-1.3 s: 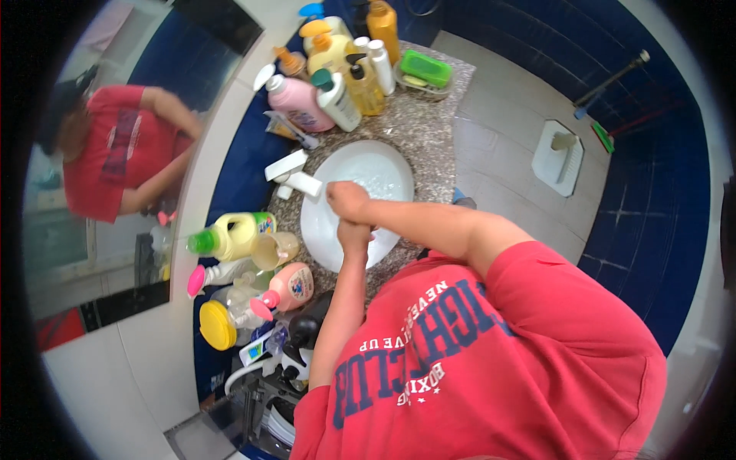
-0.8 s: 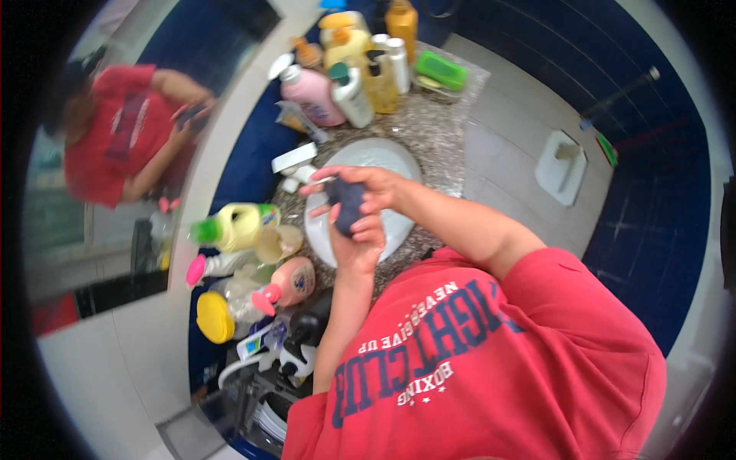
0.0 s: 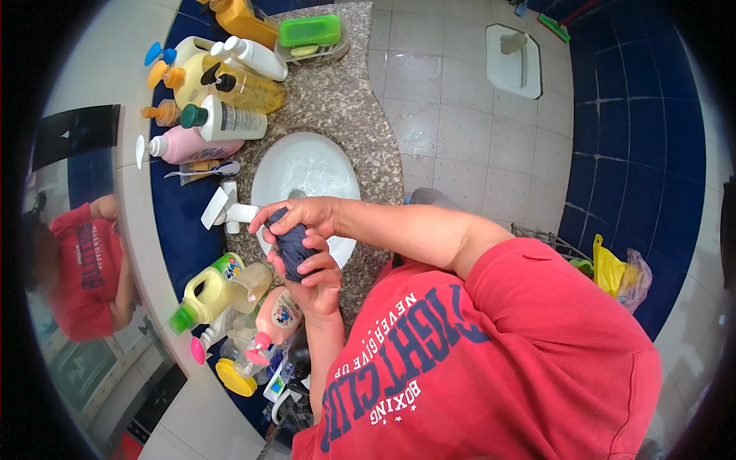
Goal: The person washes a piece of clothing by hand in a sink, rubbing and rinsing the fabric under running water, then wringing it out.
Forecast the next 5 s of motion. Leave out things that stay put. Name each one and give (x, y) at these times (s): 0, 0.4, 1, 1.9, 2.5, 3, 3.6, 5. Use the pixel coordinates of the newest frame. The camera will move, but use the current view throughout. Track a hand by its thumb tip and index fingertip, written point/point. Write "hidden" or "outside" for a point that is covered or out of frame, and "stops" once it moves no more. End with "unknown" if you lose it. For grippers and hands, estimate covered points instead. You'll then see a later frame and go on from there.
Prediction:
dark navy cloth garment: (292, 245) (307, 245) (317, 223) (327, 203) (313, 208) (294, 210) (304, 203) (299, 237)
left hand: (274, 255)/(306, 231) (297, 268)/(318, 233) (303, 221)/(306, 220) (339, 203)/(317, 203) (293, 226)/(305, 210) (293, 231)/(285, 221) (341, 197)/(301, 207) (261, 218)/(275, 206)
right hand: (270, 228)/(255, 230) (268, 230)/(276, 246) (261, 245)/(265, 242) (302, 192)/(307, 188) (330, 186)/(319, 182) (290, 189)/(287, 183) (290, 214)/(289, 199) (302, 255)/(296, 261)

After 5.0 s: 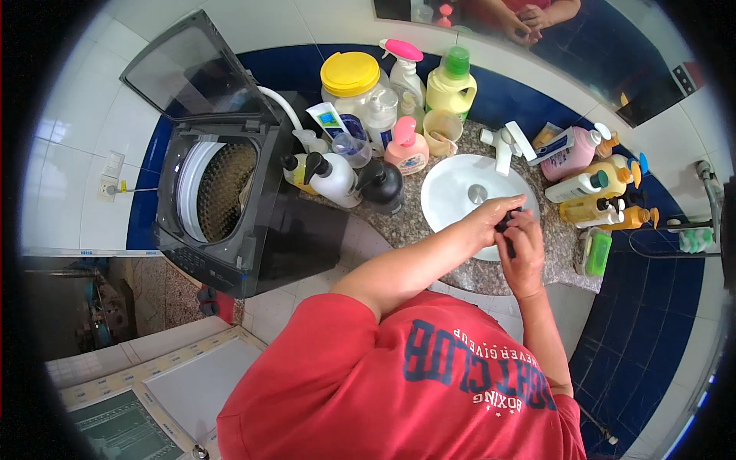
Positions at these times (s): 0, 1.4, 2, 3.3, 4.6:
dark navy cloth garment: (507, 228) hidden (533, 213) (525, 216) (412, 302)
left hand: (520, 195)/(522, 208) (544, 227)/(545, 224) (542, 254)/(544, 251) (508, 212)/(512, 205) (411, 295)/(413, 284)
right hand: (506, 234)/(511, 233) (516, 165)/(518, 176) (512, 191)/(512, 201) (533, 209)/(533, 198) (470, 303)/(464, 296)

